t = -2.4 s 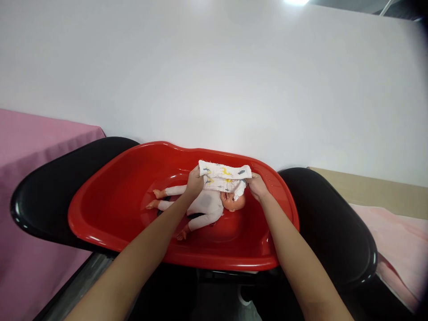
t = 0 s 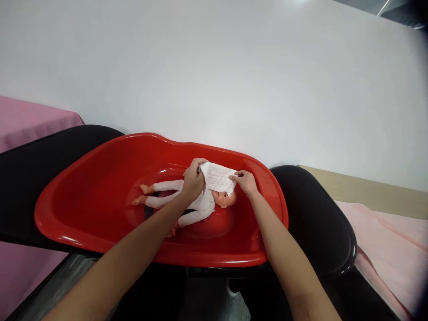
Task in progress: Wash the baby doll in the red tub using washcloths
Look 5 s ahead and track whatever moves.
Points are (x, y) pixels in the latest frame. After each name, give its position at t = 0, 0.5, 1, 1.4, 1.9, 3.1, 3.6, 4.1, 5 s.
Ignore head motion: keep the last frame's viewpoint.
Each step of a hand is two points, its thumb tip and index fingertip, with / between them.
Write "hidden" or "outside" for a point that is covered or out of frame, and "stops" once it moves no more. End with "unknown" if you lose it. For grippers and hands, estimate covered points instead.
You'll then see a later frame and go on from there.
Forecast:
white patterned washcloth: (219, 177) (218, 176) (220, 176) (221, 176) (218, 180) (226, 185) (223, 184) (222, 185) (226, 190)
right hand: (229, 177)/(234, 176) (238, 173)/(241, 175) (245, 171)/(248, 171) (244, 169)/(244, 167) (233, 178)/(233, 175) (227, 209)/(227, 189) (223, 204)/(225, 187) (221, 210)/(222, 189) (223, 202)/(225, 192)

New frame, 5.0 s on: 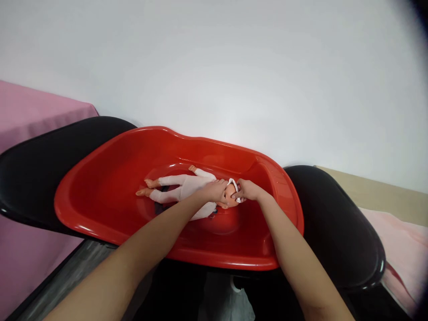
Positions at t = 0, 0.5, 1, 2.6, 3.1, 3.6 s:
white patterned washcloth: (235, 188) (236, 189) (235, 190) (231, 196) stops
right hand: (233, 199)/(235, 190) (240, 196)/(231, 189) (233, 201)/(230, 190) (234, 192)/(236, 190) (227, 207)/(227, 186) (233, 208)/(229, 188)

